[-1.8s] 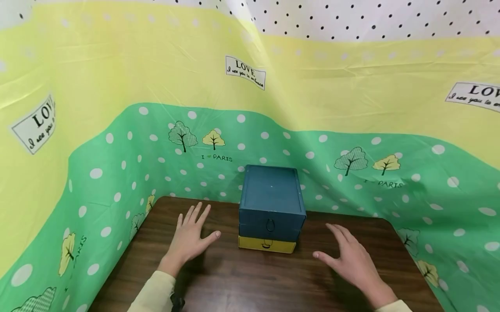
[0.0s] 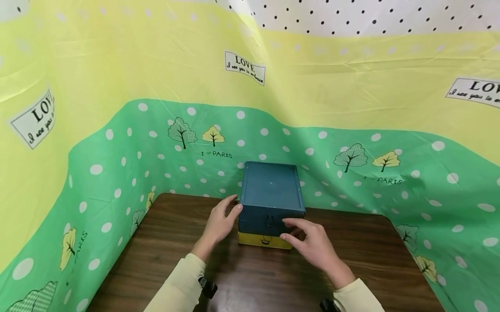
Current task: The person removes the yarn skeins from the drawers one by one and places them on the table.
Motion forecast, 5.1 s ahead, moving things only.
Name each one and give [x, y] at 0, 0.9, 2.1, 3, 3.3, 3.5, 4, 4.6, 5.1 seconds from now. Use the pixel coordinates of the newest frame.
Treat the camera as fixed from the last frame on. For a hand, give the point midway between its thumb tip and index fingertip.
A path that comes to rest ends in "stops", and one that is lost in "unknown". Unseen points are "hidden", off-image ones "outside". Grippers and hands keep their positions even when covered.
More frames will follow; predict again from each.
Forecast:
blue plastic drawer with ring pull: [270, 221] [270, 221] [268, 222] [271, 225] [271, 227] [272, 228] [272, 231] [272, 235] [272, 238]
left hand: [247, 200] [253, 193] stops
right hand: [290, 230] [277, 230] [277, 231] [278, 244] [278, 248] [278, 251] [279, 260] [279, 270] [279, 275]

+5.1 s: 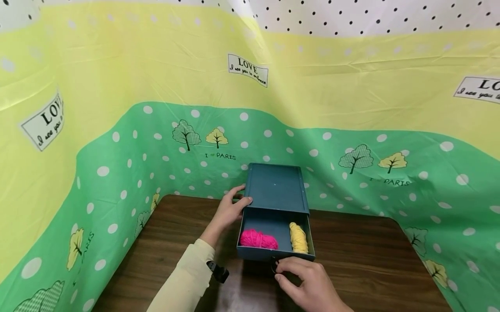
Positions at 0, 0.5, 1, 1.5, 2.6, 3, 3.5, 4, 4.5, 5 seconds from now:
pink yarn skein: [259, 240] [259, 240] [259, 240] [259, 240] [259, 240] [258, 239] [260, 239] [265, 238] [273, 229] [291, 220]
right hand: [283, 277] [286, 269] [285, 256] [283, 240] [271, 241] [269, 243] [272, 239] [277, 236] [288, 229] [306, 219]

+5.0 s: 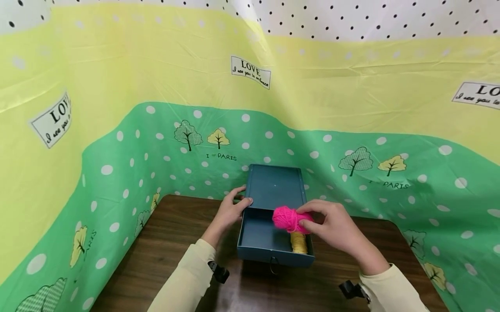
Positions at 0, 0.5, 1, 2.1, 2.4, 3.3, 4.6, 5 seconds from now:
pink yarn skein: [291, 220] [310, 209] [321, 208] [322, 227] [321, 231] [323, 238] stops
right hand: [306, 220] [325, 209] [338, 208] [338, 229] [338, 233] [339, 240] [326, 217] [319, 216]

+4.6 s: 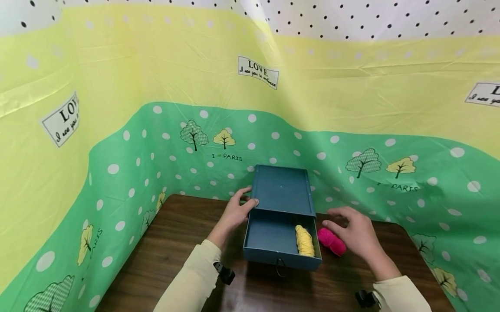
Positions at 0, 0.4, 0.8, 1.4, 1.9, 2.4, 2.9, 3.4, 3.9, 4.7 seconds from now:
yellow yarn skein: [305, 241] [305, 241] [305, 241] [305, 241] [305, 241] [301, 241] [298, 236] [296, 238] [293, 239] [292, 236]
right hand: [333, 219] [326, 218] [315, 224] [306, 226] [297, 230] [293, 235] [292, 237] [291, 241] [291, 243] [289, 238]

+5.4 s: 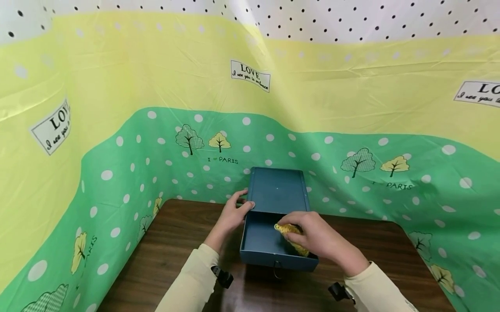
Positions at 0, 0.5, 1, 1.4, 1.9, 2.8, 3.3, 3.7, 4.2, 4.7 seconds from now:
yellow yarn skein: [293, 237] [302, 233] [312, 226] [324, 223] [336, 230] [351, 242] [355, 249] [354, 251] [349, 246] [351, 247]
right hand: [289, 232] [298, 223] [309, 215] [321, 217] [335, 219] [350, 233] [355, 241] stops

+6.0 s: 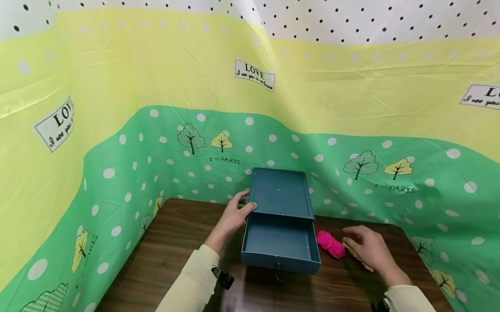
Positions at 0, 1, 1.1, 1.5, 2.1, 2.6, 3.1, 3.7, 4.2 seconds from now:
right hand: [352, 237] [340, 234] [339, 234] [334, 236] [328, 241] [321, 250] [308, 262] [297, 273] [286, 279]

